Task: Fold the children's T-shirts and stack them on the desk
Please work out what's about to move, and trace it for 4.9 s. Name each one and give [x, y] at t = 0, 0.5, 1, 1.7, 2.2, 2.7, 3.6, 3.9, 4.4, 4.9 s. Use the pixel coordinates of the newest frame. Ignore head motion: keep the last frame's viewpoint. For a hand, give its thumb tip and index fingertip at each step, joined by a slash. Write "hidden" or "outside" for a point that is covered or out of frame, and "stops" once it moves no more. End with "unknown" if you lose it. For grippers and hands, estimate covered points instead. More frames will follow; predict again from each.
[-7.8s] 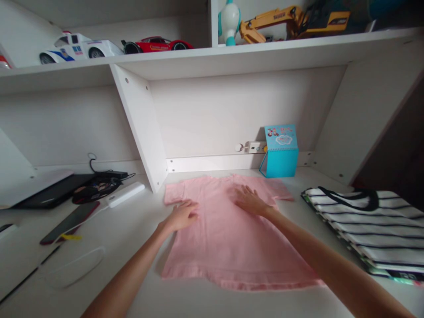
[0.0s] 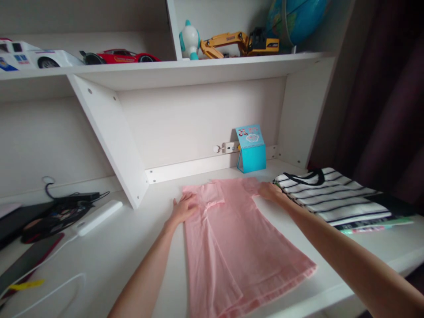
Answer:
pink T-shirt: [235, 243] [234, 243] [226, 253] [219, 254] [223, 248] [219, 244] [219, 244] [219, 244] [219, 240] [225, 245]
left hand: [197, 206]/[197, 195] [193, 200]/[193, 190] [191, 197]/[194, 194] [192, 198]/[194, 194] [193, 200]/[192, 191] [192, 200]/[191, 192] [192, 201]/[192, 194] [192, 201]/[193, 195] [206, 311]/[218, 273] [191, 264]/[193, 262]

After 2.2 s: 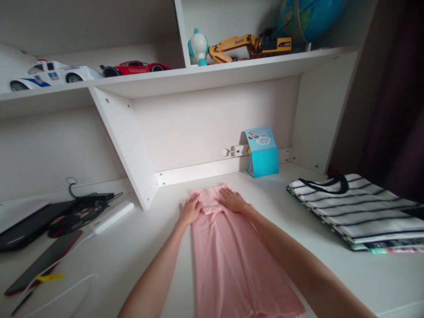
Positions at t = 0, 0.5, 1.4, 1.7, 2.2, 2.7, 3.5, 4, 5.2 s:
pink T-shirt: [232, 256] [228, 252] [228, 252] [228, 252] [227, 248] [234, 254] [228, 226] [225, 174] [284, 259]
left hand: [201, 203]/[200, 195] [200, 203]/[199, 196] [200, 204]/[200, 198] [200, 205]/[201, 198] outside/[226, 284] [197, 273]/[200, 270] [202, 208]/[199, 209] [201, 180]/[200, 170] [254, 227]/[260, 222]
right hand: [218, 199]/[217, 192] [218, 198]/[222, 190] [218, 198]/[222, 190] [220, 198]/[221, 192] [286, 312]/[255, 266] [281, 248]/[271, 251] [240, 201]/[240, 196] [254, 173]/[251, 166] [261, 196]/[256, 195]

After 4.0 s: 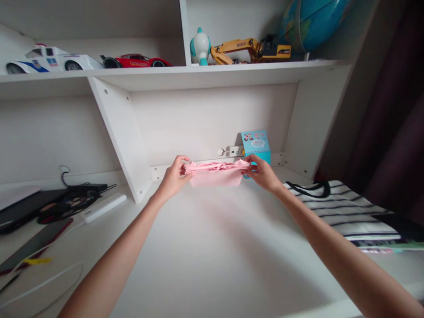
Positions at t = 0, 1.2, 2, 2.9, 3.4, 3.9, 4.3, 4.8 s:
pink T-shirt: [217, 173] [265, 255] [264, 240] [337, 207] hidden hidden hidden hidden
stack of folded T-shirts: [348, 215] [348, 215] [348, 215] [348, 215] [279, 214] [194, 214] [101, 213] [85, 227]
left hand: [193, 177]/[193, 167] [239, 223]/[245, 219] [241, 245]/[238, 239] [323, 217]/[308, 196] [236, 243]/[237, 227] [163, 223]/[163, 214] [89, 227]/[77, 218] [148, 233]/[151, 224]
right hand: [244, 173]/[242, 166] [249, 195]/[244, 195] [285, 228]/[286, 230] [373, 203]/[378, 207] unknown

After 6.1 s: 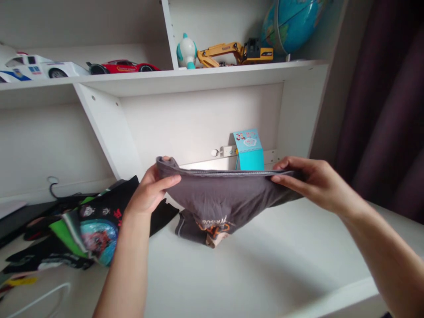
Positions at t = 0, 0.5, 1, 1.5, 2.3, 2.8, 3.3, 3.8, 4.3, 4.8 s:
dark gray T-shirt: [222, 201] [244, 220] [219, 148] [240, 240] [242, 241] [247, 239] [245, 243] [250, 237] [247, 238] [247, 228]
left hand: [180, 177]/[176, 168] [142, 162]/[142, 166] [145, 140]/[151, 140] [207, 245]/[216, 237] [214, 206]/[206, 197] [213, 208]/[205, 198] [203, 203]/[194, 195] [181, 199]/[180, 198] [180, 199]/[178, 195] [181, 188]/[182, 186]
right hand: [273, 177]/[274, 176] [278, 136]/[279, 136] [322, 110]/[314, 104] [302, 230]/[287, 224] [267, 202]/[261, 197] [257, 194]/[259, 186] [236, 229]/[232, 210] [189, 306]/[193, 296] [184, 300]/[195, 302] [229, 275]/[224, 278]

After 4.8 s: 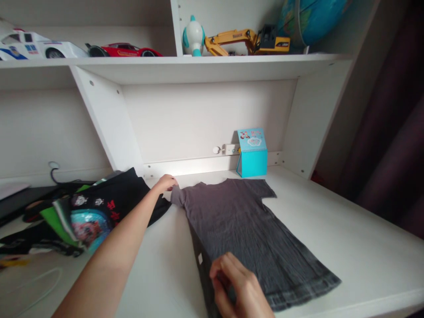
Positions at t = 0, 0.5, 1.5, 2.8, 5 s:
dark gray T-shirt: [242, 234] [250, 237] [233, 246] [225, 256] [217, 256]
left hand: [178, 184]/[179, 182] [212, 174]/[211, 173] unknown
right hand: [217, 284]/[211, 286] [253, 293]/[242, 291] [243, 195]/[245, 196] [227, 216]/[229, 209] [283, 277]/[261, 265]

